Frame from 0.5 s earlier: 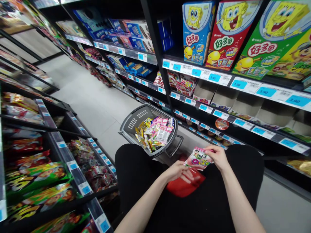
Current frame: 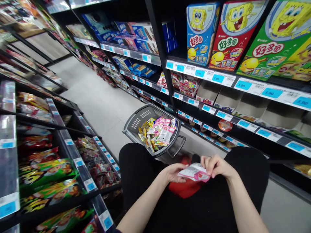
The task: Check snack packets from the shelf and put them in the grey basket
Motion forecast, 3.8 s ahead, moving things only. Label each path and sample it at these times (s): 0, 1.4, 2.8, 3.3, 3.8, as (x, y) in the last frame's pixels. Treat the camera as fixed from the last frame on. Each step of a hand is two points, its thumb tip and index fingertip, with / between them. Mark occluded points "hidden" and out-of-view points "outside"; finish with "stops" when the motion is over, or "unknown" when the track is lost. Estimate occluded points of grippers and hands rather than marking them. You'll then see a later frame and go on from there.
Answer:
red and white gummy packet: hidden hidden (191, 170) (195, 152) (189, 151)
right hand: (211, 177)/(208, 174) (198, 155)/(196, 156) (209, 149)/(195, 146) (204, 146)/(202, 144) (197, 153)/(197, 144)

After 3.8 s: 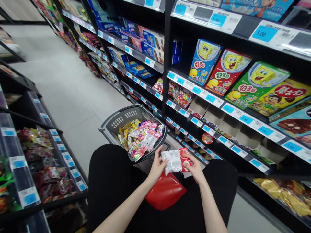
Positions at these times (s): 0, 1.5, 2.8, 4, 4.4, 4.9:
red and white gummy packet: (176, 161) (180, 159) (176, 165) (180, 173) (176, 178) (179, 170)
left hand: (168, 159)/(162, 147) (171, 164)/(173, 157) (168, 159)/(170, 156) (173, 166)/(181, 171) (170, 188)/(180, 172) (173, 182)/(177, 171)
right hand: (183, 163)/(184, 154) (189, 156)/(190, 160) (184, 162)/(188, 151) (186, 166)/(183, 168) (190, 164)/(184, 162) (184, 161)/(183, 160)

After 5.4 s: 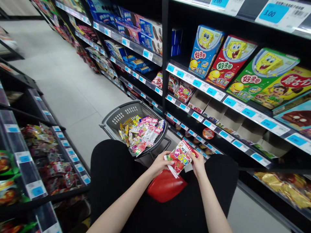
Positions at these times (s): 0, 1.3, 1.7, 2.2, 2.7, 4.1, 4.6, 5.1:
red and white gummy packet: (181, 157) (179, 155) (177, 155) (176, 152) (174, 151) (172, 161) (148, 140) (134, 148)
left hand: (174, 163)/(174, 155) (172, 157)/(173, 151) (170, 154)/(170, 151) (169, 153)/(168, 147) (168, 152)/(166, 147) (168, 160)/(169, 153) (152, 142)/(153, 139) (151, 150)/(152, 140)

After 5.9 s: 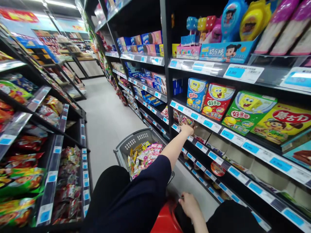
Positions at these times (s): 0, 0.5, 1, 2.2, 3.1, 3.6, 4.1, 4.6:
red and white gummy packet: hidden (181, 118) (176, 168) (170, 185) (171, 190) (170, 191) (171, 191) (171, 188)
left hand: (197, 127)/(194, 122) (186, 119)/(178, 113) (169, 168)/(170, 163) (163, 183)/(166, 181) (163, 188)/(165, 189) (159, 183)/(160, 183) (163, 185)/(163, 187) (162, 183)/(160, 189)
right hand: (181, 199)/(180, 197) (178, 196)/(177, 193) (189, 173)/(186, 172) (174, 189)/(176, 183) (179, 184)/(182, 190) (180, 184)/(183, 190) (178, 187)/(183, 180) (179, 184)/(181, 185)

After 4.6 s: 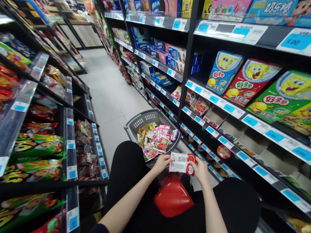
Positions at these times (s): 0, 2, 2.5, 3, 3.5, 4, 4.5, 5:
red and white gummy packet: (182, 164) (179, 158) (163, 143) hidden hidden hidden (165, 143) (165, 143)
left hand: (174, 158)/(171, 163) (171, 156)/(170, 156) (163, 142)/(163, 142) (188, 140)/(186, 139) (206, 108)/(208, 107) (210, 105)/(210, 103) (202, 100)/(200, 97) (181, 116)/(180, 113)
right hand: (189, 161)/(191, 162) (192, 159)/(191, 158) (188, 168)/(186, 167) (189, 167)/(188, 167) (188, 166)/(187, 165) (187, 165)/(186, 164) (188, 165)/(186, 164) (188, 162)/(185, 163)

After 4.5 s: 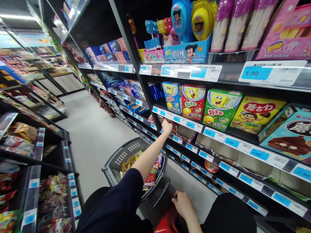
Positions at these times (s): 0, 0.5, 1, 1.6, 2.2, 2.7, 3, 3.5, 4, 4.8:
red and white gummy packet: hidden (147, 144) (151, 231) (161, 208) (160, 209) stops
left hand: (174, 121)/(172, 119) (146, 149)/(147, 145) (150, 203)/(151, 200) (149, 214)/(149, 191) (153, 219)/(156, 200) (151, 209)/(154, 207) (150, 205)/(150, 210) (150, 204)/(149, 210) (150, 205)/(148, 211) (150, 210)/(152, 205)
right hand: (175, 199)/(174, 199) (175, 195)/(172, 197) (158, 222)/(157, 205) (169, 202)/(173, 195) (167, 208)/(168, 198) (167, 211)/(168, 202) (164, 213)/(165, 202) (164, 206)/(162, 206) (166, 204)/(168, 207) (169, 203)/(169, 204)

